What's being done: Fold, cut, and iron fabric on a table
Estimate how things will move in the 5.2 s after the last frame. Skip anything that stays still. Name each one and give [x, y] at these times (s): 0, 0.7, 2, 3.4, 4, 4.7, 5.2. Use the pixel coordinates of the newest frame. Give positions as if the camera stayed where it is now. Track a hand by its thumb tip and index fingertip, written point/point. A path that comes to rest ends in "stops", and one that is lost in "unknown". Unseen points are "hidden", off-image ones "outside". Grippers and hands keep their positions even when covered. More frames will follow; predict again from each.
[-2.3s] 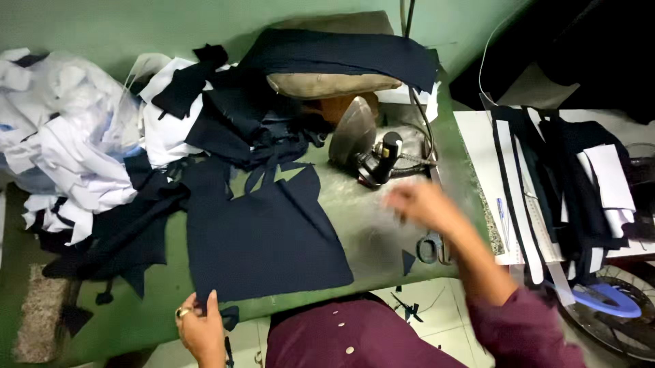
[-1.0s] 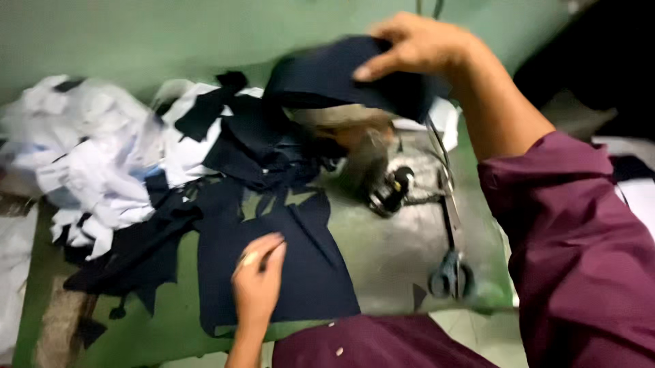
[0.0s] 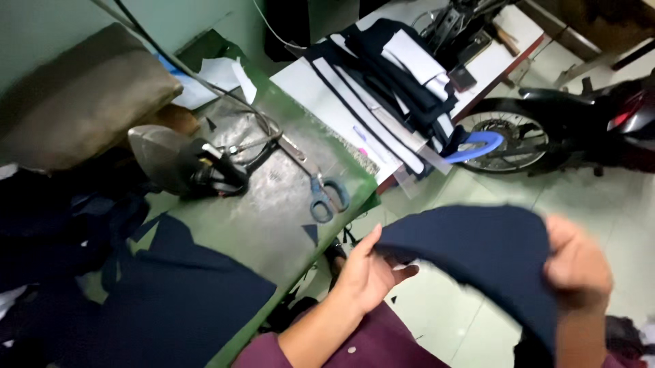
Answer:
navy fabric offcut: [164, 302] [164, 302] [164, 302] outside [152, 342] [184, 318] [127, 355]
left hand: [379, 228]/[400, 233] [304, 203]/[316, 203] [171, 360]/[179, 355] outside outside [156, 300]/[137, 302] outside

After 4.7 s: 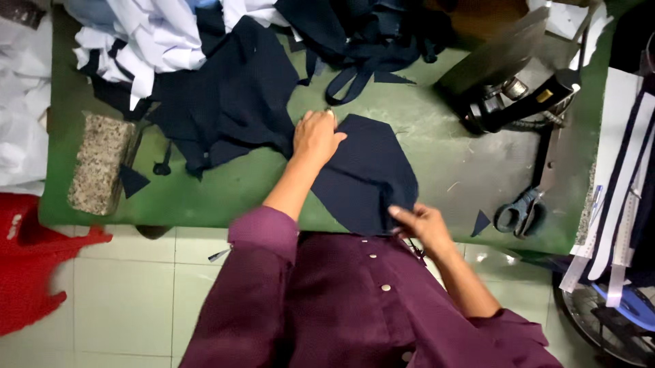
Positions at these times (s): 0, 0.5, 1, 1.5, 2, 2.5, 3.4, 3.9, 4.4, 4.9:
navy fabric offcut: [343, 169] [336, 165] [356, 171] [342, 193] [345, 191] [338, 187] [333, 175] [344, 164] stops
long white interfacing sheet: [563, 20] [563, 20] [563, 20] [563, 20] [563, 20] [563, 20] [563, 20] [565, 17] [510, 71] [405, 174]
blue-handled tailor scissors: [534, 189] [534, 189] [534, 189] [534, 189] [534, 189] [546, 189] [579, 173] stops
left hand: [343, 137]/[330, 123] [277, 143]/[269, 146] [336, 180]/[319, 153] [315, 209]/[305, 204] [323, 144]/[314, 132] [319, 166]/[314, 167] [275, 170]/[263, 150] [317, 207]/[309, 200] [353, 166]/[352, 158] [351, 190]/[373, 185]
right hand: [391, 207]/[397, 212] [418, 151]/[416, 156] [435, 174]/[440, 185] [417, 207]/[430, 215] [444, 183]/[452, 183] [532, 193]/[556, 193] [566, 124]/[584, 116] [578, 34]/[576, 25] outside [472, 126]/[482, 111]

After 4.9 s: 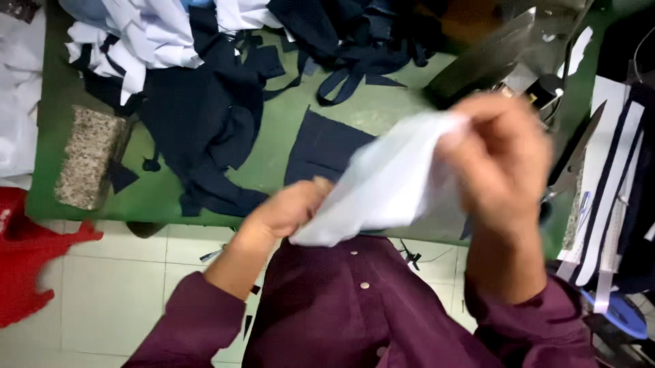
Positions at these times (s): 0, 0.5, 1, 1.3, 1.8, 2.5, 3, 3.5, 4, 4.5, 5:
navy fabric offcut: [312, 158] [312, 158] [312, 158] [312, 158] [312, 158] [312, 158] [312, 158] [322, 196] [169, 147] stops
long white interfacing sheet: [379, 179] [295, 155] [293, 149] [293, 151] [319, 58] [375, 179] [390, 163] [388, 156] [341, 159] [330, 153] [343, 154]
left hand: [328, 194]/[351, 190] [196, 107]/[196, 104] [278, 159]/[280, 155] [277, 136]/[276, 127] [192, 52]/[197, 37] [295, 112]/[293, 112] [307, 100]/[311, 100] [291, 184]/[274, 181] [278, 139]/[274, 124] [313, 132]/[313, 110] [332, 171]/[316, 129]
right hand: [439, 133]/[450, 118] [365, 165]/[368, 152] [373, 180]/[377, 175] [374, 158]/[378, 154] [433, 120]/[437, 121] [474, 195]/[479, 196] [483, 193]/[488, 187] [456, 199]/[471, 190] [405, 187]/[424, 167] [339, 179]/[345, 151] [423, 203]/[454, 191]

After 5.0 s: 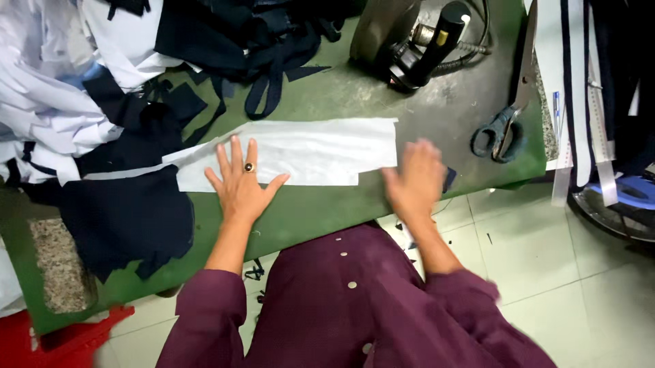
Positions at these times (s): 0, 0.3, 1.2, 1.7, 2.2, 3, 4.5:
long white interfacing sheet: [292, 153] [292, 153] [286, 162] [286, 160] [288, 162] [289, 162] [275, 165]
blue-handled tailor scissors: [516, 105] [516, 105] [516, 105] [516, 105] [516, 105] [516, 105] [448, 173]
left hand: [285, 177]/[253, 143] [273, 184]/[246, 155] [193, 146]/[193, 139] [197, 169]/[201, 161] [196, 170]/[197, 163] [280, 173]/[266, 145] [353, 184]/[355, 188]
right hand: [390, 169]/[414, 146] [483, 207]/[509, 202] [389, 136]/[386, 125] [391, 159]/[384, 159] [394, 173]/[383, 160] [464, 140]/[491, 125] [491, 192]/[488, 187]

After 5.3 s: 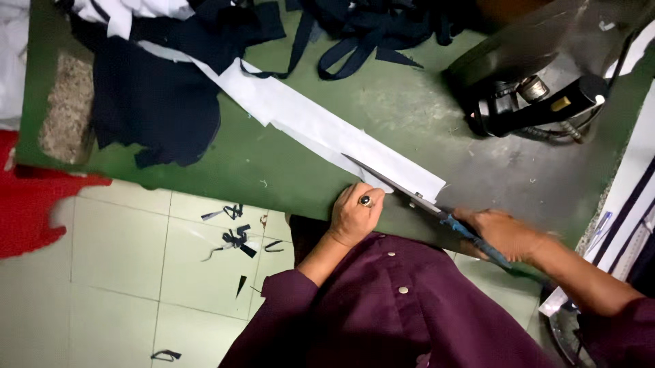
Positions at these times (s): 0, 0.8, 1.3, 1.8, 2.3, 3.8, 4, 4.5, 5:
long white interfacing sheet: [322, 133] [278, 102] stops
small white interfacing rectangle: hidden hidden hidden hidden [400, 163] [395, 158] [391, 169] [396, 155] [398, 148]
blue-handled tailor scissors: [432, 211] [314, 209] [308, 192] [313, 201] [379, 294] [444, 310] [453, 306] [452, 303] [448, 300]
left hand: [374, 192]/[374, 201] [322, 156]/[333, 126] [320, 152]/[331, 122] [322, 155]/[333, 125] [367, 187]/[382, 152] [405, 213]/[411, 174] [400, 222]/[406, 186] [391, 114]/[398, 102] [392, 150]/[392, 138]
right hand: [462, 243]/[453, 228] [292, 254]/[295, 246] [280, 228]/[285, 226] [288, 235]/[296, 225] [354, 329]/[353, 316] [439, 361]/[436, 359] [454, 358]/[451, 360] [454, 354]/[452, 351] [449, 350]/[444, 344]

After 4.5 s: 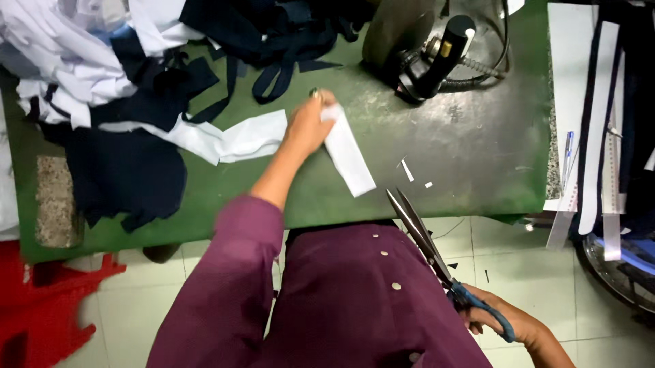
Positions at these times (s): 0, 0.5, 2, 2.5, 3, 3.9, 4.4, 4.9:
small white interfacing rectangle: [348, 151] [346, 145] [347, 140] stops
blue-handled tailor scissors: [440, 268] [437, 266] [389, 254] [388, 276] stops
left hand: [328, 119]/[330, 106] [341, 148]/[337, 138] [335, 88]/[333, 91] [338, 158]/[337, 137] [347, 180]/[344, 141] stops
right hand: [464, 319]/[462, 317] [458, 316]/[452, 312] [391, 291]/[397, 295] [398, 326]/[395, 328] [392, 324]/[388, 320] [394, 331]/[394, 328] [390, 323]/[389, 323] [394, 329]/[398, 335]

